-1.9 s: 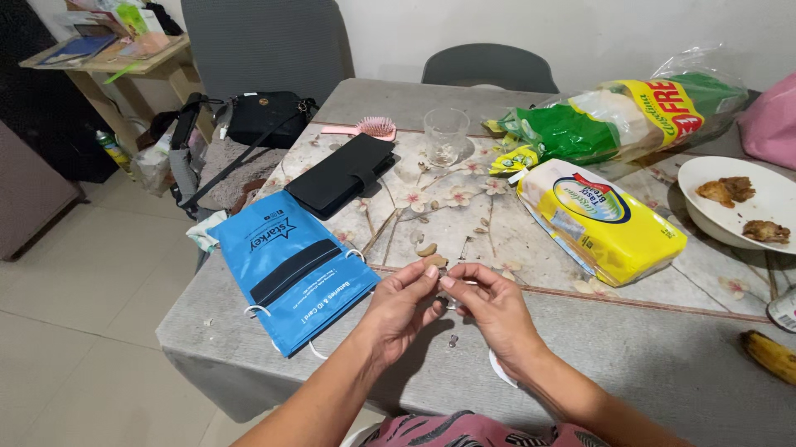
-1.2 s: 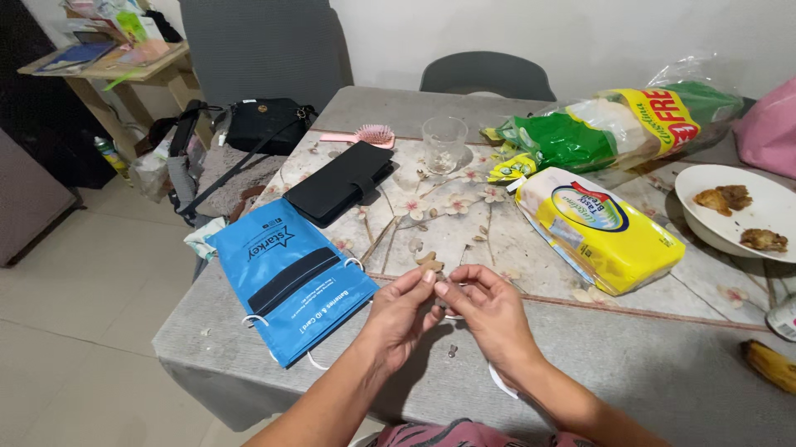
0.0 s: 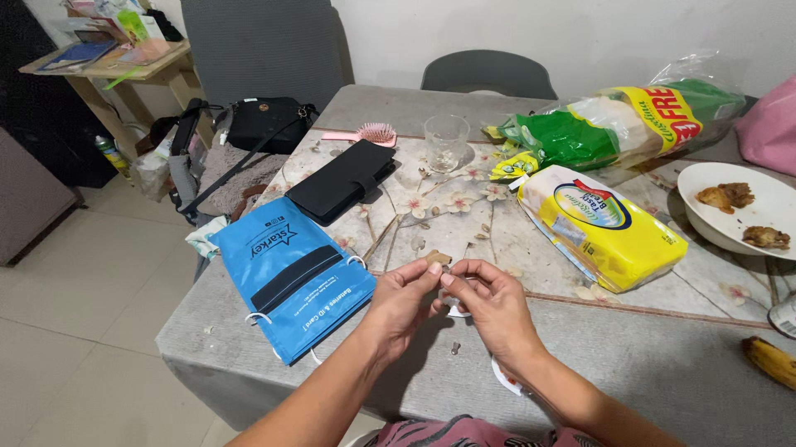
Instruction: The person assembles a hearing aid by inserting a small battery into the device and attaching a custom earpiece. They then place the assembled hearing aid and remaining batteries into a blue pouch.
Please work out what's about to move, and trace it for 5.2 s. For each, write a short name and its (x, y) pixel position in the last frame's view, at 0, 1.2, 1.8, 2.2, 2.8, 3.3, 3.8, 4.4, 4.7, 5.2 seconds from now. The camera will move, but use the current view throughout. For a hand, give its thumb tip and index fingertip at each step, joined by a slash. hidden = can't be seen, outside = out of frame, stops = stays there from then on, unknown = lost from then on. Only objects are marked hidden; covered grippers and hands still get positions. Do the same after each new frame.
right hand: (449, 279)/(448, 276) (445, 284)/(449, 278) (452, 287)/(453, 278) (458, 277)/(451, 281) (448, 290)/(450, 284) (452, 286)/(450, 285) (449, 286)/(448, 286) (447, 286)/(448, 289) stops

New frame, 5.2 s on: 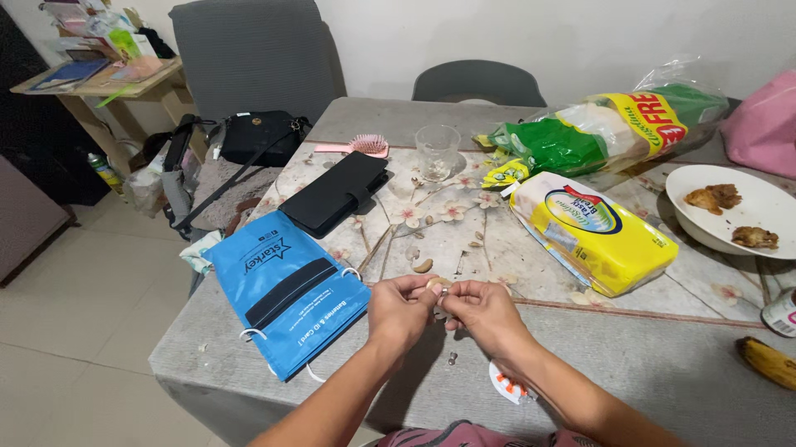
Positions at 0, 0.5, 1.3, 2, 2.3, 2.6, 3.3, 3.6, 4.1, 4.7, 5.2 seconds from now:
beige hearing aid with clear earmold: (435, 284) (430, 284) (409, 305) (420, 312) (411, 314) (406, 313) (413, 310) (413, 306) (417, 296) (425, 292) (428, 296)
small silver button battery: (444, 292) (439, 291) (459, 317) (521, 334) hidden hidden hidden hidden hidden hidden hidden
button battery with orange tab: (453, 359) (453, 359) (453, 359) (453, 359) (453, 359) (453, 359) (449, 361) (447, 358) (441, 307) stops
left hand: (440, 287)/(436, 280) (435, 286)/(434, 284) (412, 304)/(413, 304) (420, 313)/(423, 313) (409, 318)/(415, 317) (405, 315)/(410, 313) (411, 312)/(417, 311) (410, 309)/(416, 309) (414, 299)/(421, 300) (425, 295)/(429, 295) (429, 300)/(433, 295)
right hand: (441, 299)/(441, 302) (439, 297)/(437, 298) (468, 319)/(462, 331) (528, 323)/(527, 311) (476, 341)/(474, 332) (458, 361)/(448, 344) (451, 369)/(451, 348) (450, 357)/(452, 347) (453, 305)/(443, 300) (447, 302)/(440, 297) (448, 304)/(447, 301)

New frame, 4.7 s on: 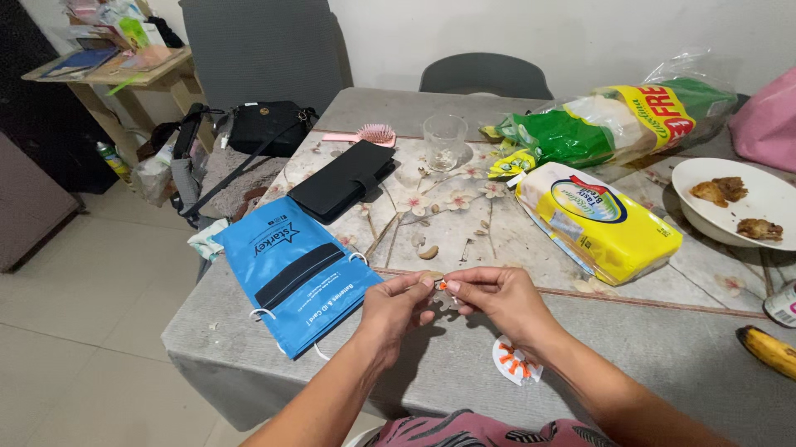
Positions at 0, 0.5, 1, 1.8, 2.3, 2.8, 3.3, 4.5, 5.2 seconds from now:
beige hearing aid with clear earmold: (430, 277) (433, 280) (436, 282) (432, 282) (434, 282) (431, 278) (431, 283) (440, 292) (442, 296)
left hand: (430, 280)/(434, 280) (434, 284)/(438, 280) (436, 286)/(439, 281) (436, 288)/(438, 284) (436, 290)/(438, 286) (436, 286)/(434, 277) (438, 287)/(433, 279) (438, 297)/(439, 292) (438, 303)/(442, 306)
right hand: (451, 286)/(445, 282) (452, 289)/(451, 286) (450, 291)/(454, 285) (452, 287)/(450, 283) (449, 296)/(451, 296) (451, 293)/(452, 289) (444, 294)/(444, 295) (449, 301)/(448, 298) (449, 314)/(452, 313)

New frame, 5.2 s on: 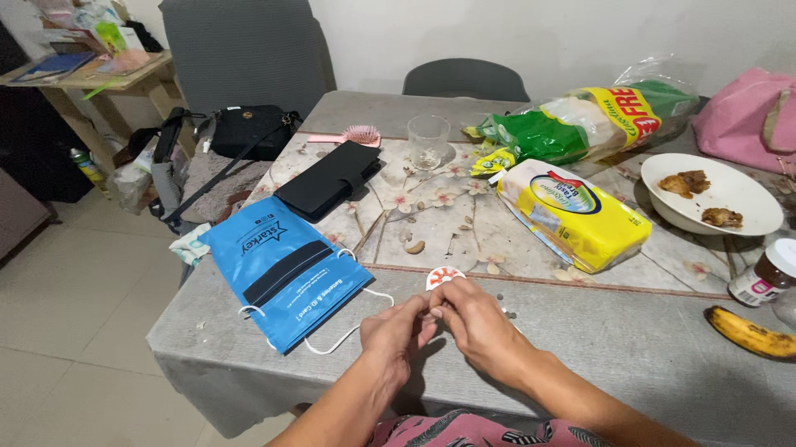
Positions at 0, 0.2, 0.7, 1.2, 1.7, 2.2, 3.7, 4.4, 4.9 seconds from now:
beige hearing aid with clear earmold: (430, 293) (431, 294) (433, 297) (437, 293) (443, 286) (447, 286) (453, 284) (455, 290) (460, 296)
left hand: (426, 300)/(430, 303) (422, 295)/(421, 300) (430, 293)/(431, 294) (429, 289)/(434, 291) (436, 283)/(440, 285) (439, 285)/(445, 285) (445, 288)/(451, 285) (440, 295)/(446, 290) (431, 296)/(434, 308)
right hand: (437, 309)/(440, 308) (437, 318)/(438, 316) (521, 297)/(518, 302) (466, 290)/(462, 280) (448, 298)/(439, 273) (456, 294)/(451, 277) (463, 286)/(454, 272) (478, 280)/(459, 282) (466, 282)/(455, 288)

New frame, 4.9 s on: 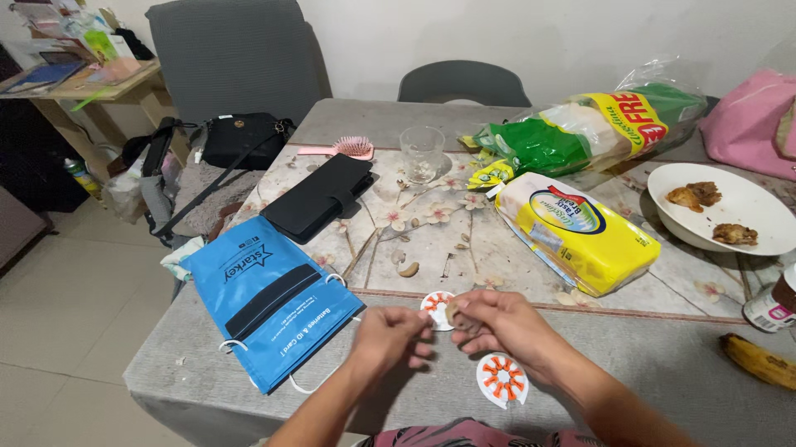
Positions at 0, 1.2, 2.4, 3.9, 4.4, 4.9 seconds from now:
beige hearing aid with clear earmold: (458, 315) (442, 298) (440, 305) (435, 311) (407, 351) (395, 366)
beige hearing aid with clear earmold: (409, 269) (410, 302) (406, 296) (411, 304) (389, 353) hidden
blue Starkey drawstring pouch: (270, 300) (270, 300) (270, 300) (270, 300) (298, 313) (317, 311)
left hand: (427, 315)/(431, 327) (407, 297)/(418, 312) (404, 304)/(415, 286) (372, 282)/(374, 281) (259, 306)/(229, 291) (279, 286)/(266, 284)
right hand: (463, 301)/(452, 307) (457, 296)/(441, 281) (462, 298)/(440, 291) (426, 291)/(413, 299) (389, 334)/(386, 351) (372, 343)/(373, 354)

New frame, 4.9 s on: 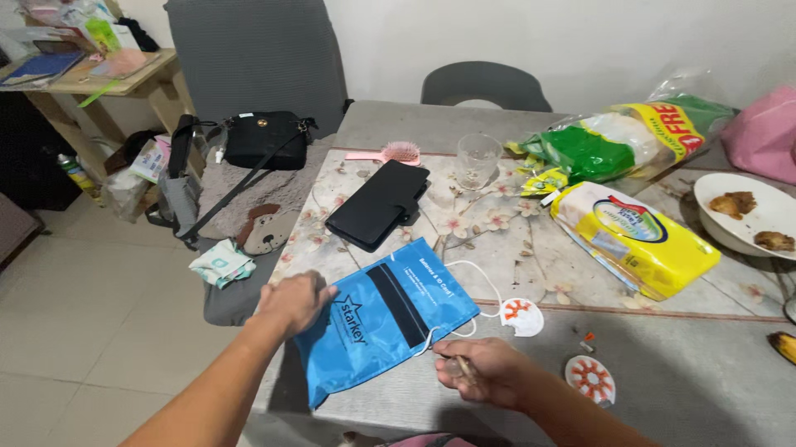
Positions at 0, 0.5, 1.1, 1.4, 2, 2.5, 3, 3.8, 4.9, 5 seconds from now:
beige hearing aid with clear earmold: (465, 369) (469, 343) (522, 297) (521, 293) (549, 268) (490, 277) (478, 291) (489, 306) (480, 361) (480, 361)
beige hearing aid with clear earmold: hidden hidden hidden hidden hidden (465, 274) (457, 285) (454, 304) hidden hidden
blue Starkey drawstring pouch: (379, 317) (396, 314) (430, 269) (431, 261) (425, 269) (397, 340) (412, 334) stops
left hand: (339, 292)/(319, 289) (358, 311)/(362, 308) (378, 269)/(395, 262) (378, 265)/(393, 257) (378, 278)/(390, 268) (353, 346)/(363, 340) (455, 287)/(442, 272) (454, 295)/(454, 285) (467, 299)/(467, 293) (486, 302)/(483, 292)
right hand: (441, 347)/(440, 358) (451, 315)/(449, 326) (496, 267)/(496, 287) (497, 263)/(493, 280) (541, 247)/(516, 240) (488, 257)/(457, 265) (479, 268)/(449, 273) (507, 296)/(487, 295) (529, 351)/(516, 341) (561, 319)/(552, 312)

